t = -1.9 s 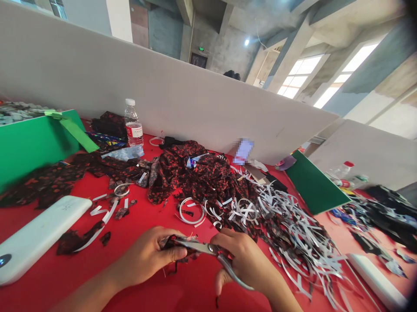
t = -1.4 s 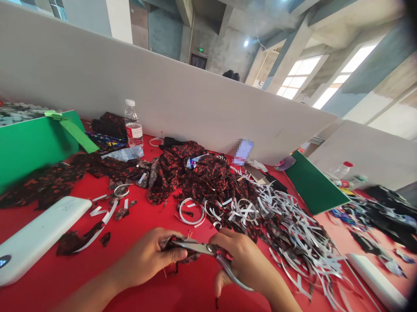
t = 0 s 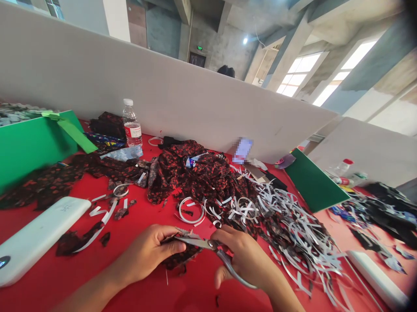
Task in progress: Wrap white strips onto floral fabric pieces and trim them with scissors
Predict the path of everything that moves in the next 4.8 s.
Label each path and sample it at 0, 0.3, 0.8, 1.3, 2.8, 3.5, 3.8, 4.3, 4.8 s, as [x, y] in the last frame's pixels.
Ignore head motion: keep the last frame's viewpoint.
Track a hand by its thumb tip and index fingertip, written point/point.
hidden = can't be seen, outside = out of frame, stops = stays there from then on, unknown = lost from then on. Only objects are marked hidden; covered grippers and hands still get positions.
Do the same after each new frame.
silver scissors: [214, 245] [213, 245] [214, 245] [214, 244] [212, 249] [210, 250] [210, 252] [209, 249] [215, 223]
black and red floral fabric piece: [180, 251] [178, 252] [178, 252] [178, 250] [181, 259] [180, 264] [179, 266] [177, 266] [171, 264]
left hand: [188, 246]/[197, 238] [188, 246]/[195, 241] [188, 245]/[193, 242] [186, 242]/[189, 244] [189, 252]/[188, 261] [193, 258]/[186, 266] [194, 261]/[183, 270] [189, 260]/[190, 262] [185, 248]/[187, 216]
right hand: [209, 286]/[214, 249] [207, 282]/[215, 249] [209, 282]/[216, 250] [210, 285]/[214, 248] [208, 291]/[213, 254] [205, 291]/[211, 254] [205, 289]/[211, 256] [206, 293]/[210, 253] [201, 244]/[204, 228]

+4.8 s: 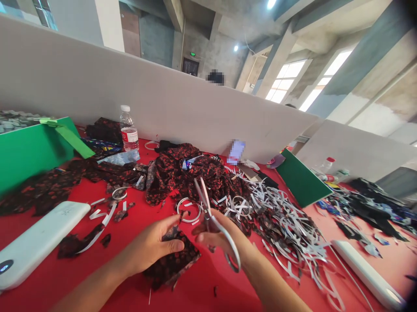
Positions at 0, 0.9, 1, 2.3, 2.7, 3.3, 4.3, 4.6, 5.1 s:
silver scissors: [211, 218] [210, 219] [208, 218] [206, 236] [204, 239] stops
black and red floral fabric piece: [171, 258] [172, 217] [166, 213] [159, 208] stops
left hand: [184, 242]/[185, 214] [179, 211]/[183, 205] [177, 210]/[178, 202] [168, 207]/[162, 192] [171, 209]/[162, 193] [173, 210]/[165, 194] [170, 209]/[164, 194] [170, 209]/[163, 194] [171, 209]/[166, 197]
right hand: [199, 237]/[201, 223] [191, 223]/[198, 217] [190, 223]/[197, 218] [210, 250]/[203, 252] [207, 251]/[202, 255] [208, 248]/[200, 254] [208, 251]/[199, 254] stops

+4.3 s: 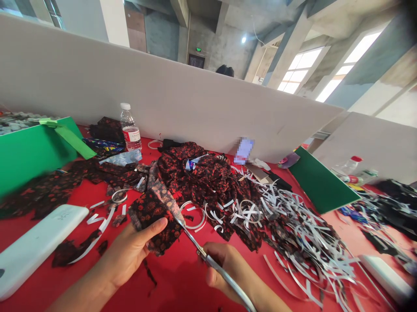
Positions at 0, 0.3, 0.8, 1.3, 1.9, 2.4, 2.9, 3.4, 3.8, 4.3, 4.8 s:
black and red floral fabric piece: [156, 218] [156, 217] [155, 218] [156, 217] [157, 219] [156, 221] [158, 222] [158, 223] [158, 224] stops
left hand: [168, 218]/[162, 199] [168, 218]/[162, 199] [169, 219]/[165, 203] [170, 219]/[166, 204] [169, 222]/[168, 210] [167, 226]/[167, 209] [168, 228]/[170, 208] [168, 230]/[172, 209] [168, 231]/[173, 212] [171, 235]/[175, 218] [171, 228]/[172, 205]
right hand: [209, 277]/[201, 273] [209, 278]/[201, 272] [208, 278]/[199, 271] [206, 280]/[201, 271] [193, 299]/[207, 266] [190, 297]/[209, 267] [193, 294]/[208, 264] [191, 297]/[206, 263] [191, 297]/[209, 266] [190, 298]/[208, 267] [191, 284]/[206, 260]

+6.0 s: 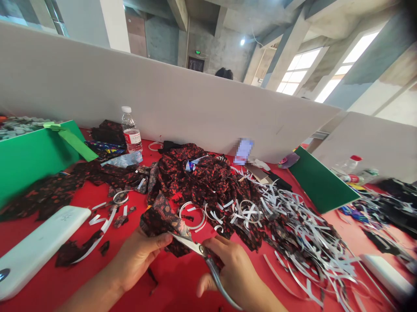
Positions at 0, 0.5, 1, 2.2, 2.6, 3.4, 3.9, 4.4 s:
black and red floral fabric piece: [164, 225] [164, 226] [166, 228] [167, 229] [167, 229] [170, 231] [171, 233] [171, 234]
left hand: [174, 232]/[171, 219] [174, 233]/[174, 221] [175, 234]/[175, 219] [176, 238]/[176, 222] [175, 233]/[178, 219] [175, 228]/[176, 210] stops

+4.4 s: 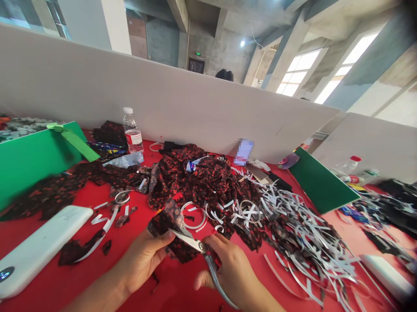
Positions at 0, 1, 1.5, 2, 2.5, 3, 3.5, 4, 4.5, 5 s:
black and red floral fabric piece: [173, 233] [173, 235] [174, 236] [174, 237] [176, 239] [178, 242] [177, 243] [179, 245] [180, 247] [181, 249]
left hand: [177, 230]/[179, 211] [175, 225]/[178, 212] [174, 225]/[174, 222] [175, 226]/[176, 220] [176, 227]/[179, 216] [178, 232]/[178, 234] [175, 227]/[179, 229] [177, 229]/[181, 236] [180, 233]/[183, 237] [182, 236]/[182, 239]
right hand: [191, 279]/[203, 253] [187, 283]/[203, 260] [188, 282]/[201, 256] [186, 285]/[203, 261] [187, 285]/[202, 261] [186, 288]/[200, 260] [186, 289]/[199, 261] [184, 294]/[199, 263] stops

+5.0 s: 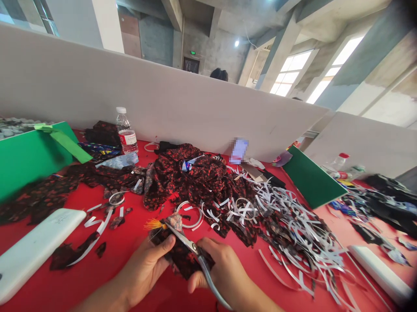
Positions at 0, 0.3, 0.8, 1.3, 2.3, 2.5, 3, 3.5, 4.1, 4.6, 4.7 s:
silver scissors: [196, 250] [196, 250] [196, 251] [202, 256] [209, 244] [212, 247] [206, 251] [206, 250] [214, 247] [221, 227] [225, 215]
black and red floral fabric piece: [177, 247] [178, 249] [177, 251] [176, 254] [174, 240] [168, 237] [155, 232] [159, 234] [161, 236] [162, 240] [165, 245]
left hand: [178, 235]/[178, 238] [179, 237]/[180, 239] [181, 239]/[182, 241] [179, 235]/[180, 236] [176, 236]/[176, 226] [171, 239]/[167, 228] [165, 242]/[159, 231] [169, 238]/[164, 229] [173, 229]/[175, 219] [176, 231]/[176, 228] [178, 231]/[179, 228]
right hand: [182, 294]/[196, 262] [183, 293]/[197, 263] [182, 297]/[199, 266] [197, 283]/[196, 263] [198, 262]/[203, 258] [199, 267]/[202, 250] [195, 280]/[203, 248] [195, 279]/[204, 248] [219, 273]/[208, 258] [216, 238]/[218, 236] [214, 227]/[218, 221]

